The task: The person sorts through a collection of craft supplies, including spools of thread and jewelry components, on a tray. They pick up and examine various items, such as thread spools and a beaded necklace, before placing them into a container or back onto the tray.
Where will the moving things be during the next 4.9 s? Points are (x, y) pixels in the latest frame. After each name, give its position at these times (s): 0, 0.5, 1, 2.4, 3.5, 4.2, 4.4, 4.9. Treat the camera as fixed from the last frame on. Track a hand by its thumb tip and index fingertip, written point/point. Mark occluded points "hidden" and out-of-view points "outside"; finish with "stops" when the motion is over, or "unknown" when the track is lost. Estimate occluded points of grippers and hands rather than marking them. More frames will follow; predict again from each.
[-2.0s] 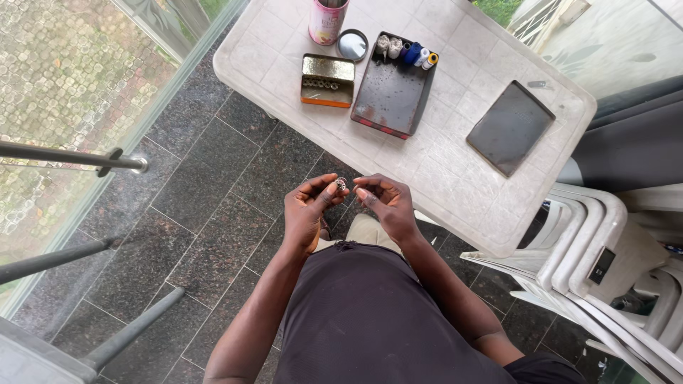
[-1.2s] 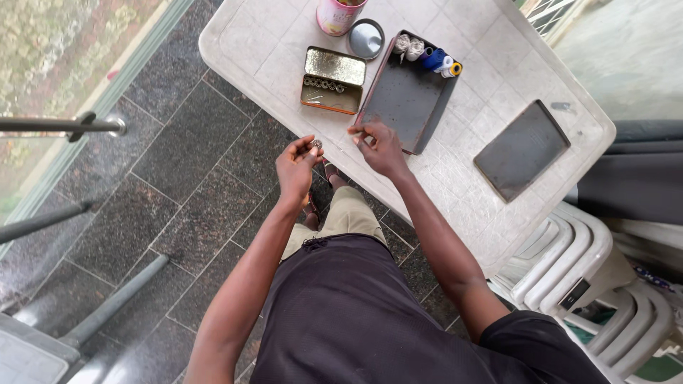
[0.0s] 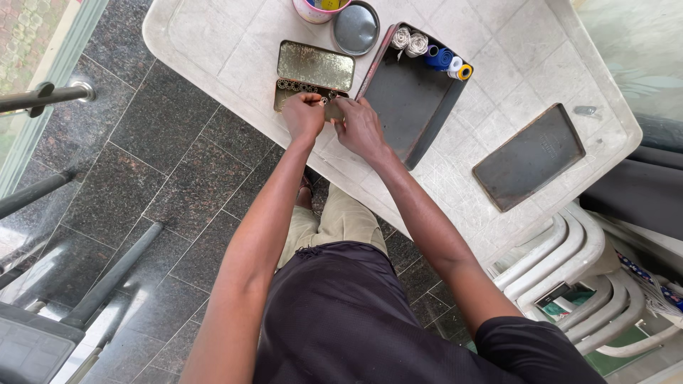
small metal bobbin: (323, 100) (330, 93) (328, 96) (336, 91) stops
left hand: (318, 104)/(318, 98) (324, 97)/(318, 97) (314, 102)/(313, 102) (294, 104)/(297, 96) (291, 105)/(296, 93) (301, 104)/(304, 93) (301, 105)/(304, 94) (296, 99)/(297, 90)
right hand: (338, 123)/(334, 102) (343, 131)/(338, 119) (343, 128)/(340, 118) (338, 128)/(335, 120) (337, 128)/(332, 122) (338, 124)/(332, 121) (339, 126)/(331, 124) (345, 123)/(338, 119)

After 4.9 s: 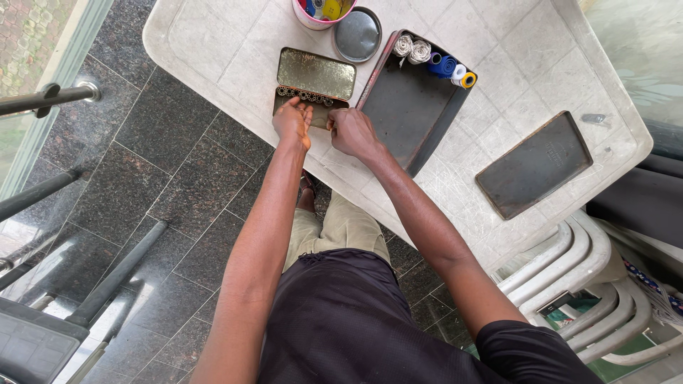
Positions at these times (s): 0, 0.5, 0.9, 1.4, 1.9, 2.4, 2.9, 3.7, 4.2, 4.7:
left hand: (294, 106)/(297, 97) (296, 105)/(293, 92) (306, 119)/(315, 107) (302, 203)/(326, 181) (361, 301)/(391, 262) (415, 353)/(443, 305) (483, 383)/(507, 341) outside outside outside
right hand: (341, 132)/(334, 128) (342, 132)/(333, 126) (351, 124)/(348, 103) (392, 196)/(383, 163) (456, 301)/(440, 261) (556, 350)/(527, 305) (621, 372)/(585, 334) outside/(588, 383) outside outside

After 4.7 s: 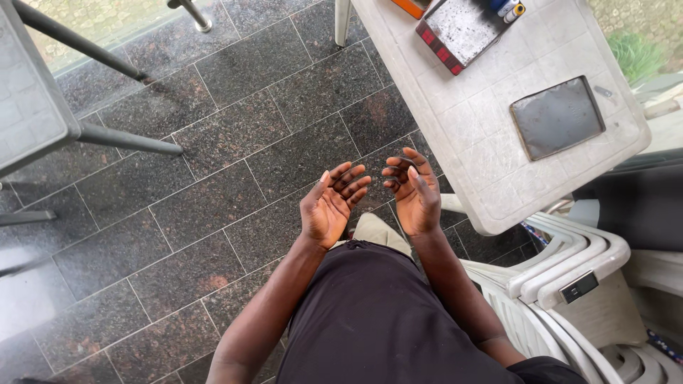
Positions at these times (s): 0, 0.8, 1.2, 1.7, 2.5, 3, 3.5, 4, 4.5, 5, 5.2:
left hand: (323, 174)/(349, 164) (284, 254)/(305, 230) (229, 287)/(250, 260) (143, 333)/(165, 305) (88, 327)/(111, 301) (68, 318)/(93, 290) outside/(31, 294) outside outside outside outside
right hand: (412, 170)/(406, 149) (373, 220)/(360, 202) (314, 244)/(301, 226) (219, 286)/(209, 268) (170, 259)/(163, 244) (159, 283)/(152, 268) (94, 276)/(89, 263) (41, 290)/(40, 275) (6, 282)/(5, 268) outside outside

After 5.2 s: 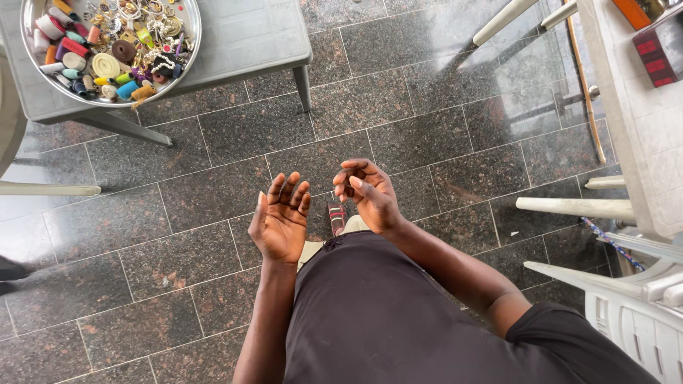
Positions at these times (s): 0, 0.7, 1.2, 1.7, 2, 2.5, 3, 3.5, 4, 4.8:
left hand: (260, 194)/(281, 176) (162, 196)/(184, 181) (162, 183)/(184, 170) (161, 155)/(181, 145) (142, 148)/(160, 138) (100, 127)/(113, 115) (47, 89)/(67, 81) (26, 49)/(54, 45) (86, 21)/(103, 22) (102, 3)/(113, 6)
right hand: (357, 179)/(346, 166) (271, 180)/(266, 166) (254, 160)/(250, 147) (236, 137)/(230, 126) (224, 129)/(219, 119) (169, 103)/(165, 92) (136, 71)/(136, 61) (143, 33)/(145, 24) (204, 32)/(207, 29) (207, 35)/(196, 24)

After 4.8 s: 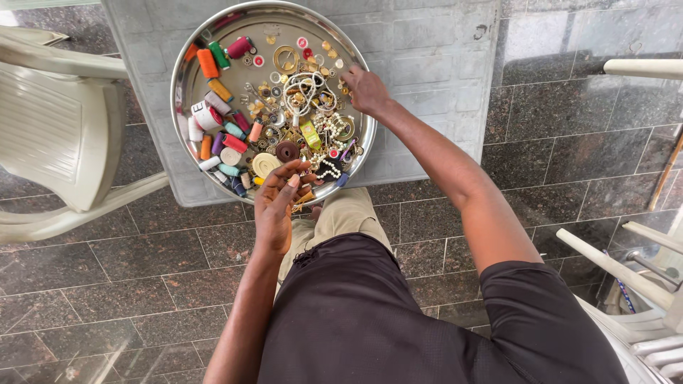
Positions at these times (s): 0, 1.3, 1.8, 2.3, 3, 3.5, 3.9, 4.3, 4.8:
small perforated metal bobbin: (345, 89) (326, 214) (289, 278) (286, 306) outside outside outside outside outside
left hand: (293, 180)/(297, 163) (314, 219)/(320, 202) (282, 272)/(284, 258) (282, 304)/(281, 297) outside/(338, 383) outside outside outside outside
right hand: (353, 94)/(341, 76) (325, 230)/(330, 207) (285, 296)/(287, 283) (291, 318)/(292, 306) outside outside outside outside outside

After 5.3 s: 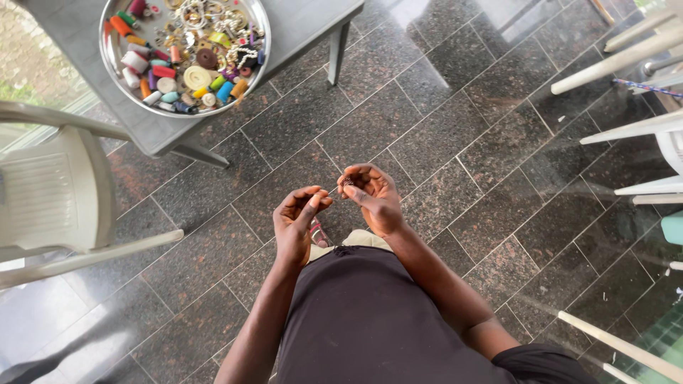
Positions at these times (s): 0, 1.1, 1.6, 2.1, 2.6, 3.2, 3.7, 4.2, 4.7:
small perforated metal bobbin: (348, 183) (428, 184) (436, 175) (468, 175) (527, 171) (567, 171) (560, 128) (560, 95) (604, 76)
left hand: (315, 198)/(318, 189) (384, 181)/(389, 176) (391, 167)/(397, 163) (430, 156)/(440, 158) (493, 151)/(500, 153) (539, 143)/(546, 146) (546, 98)/(552, 103) (553, 63)/(561, 66) (592, 47)/(596, 52)
right hand: (352, 188)/(349, 175) (432, 188)/(428, 176) (440, 180)/(439, 168) (474, 179)/(474, 168) (530, 175)/(532, 164) (571, 174)/(572, 169) (564, 132)/(564, 127) (565, 97)/(564, 91) (600, 81)/(604, 70)

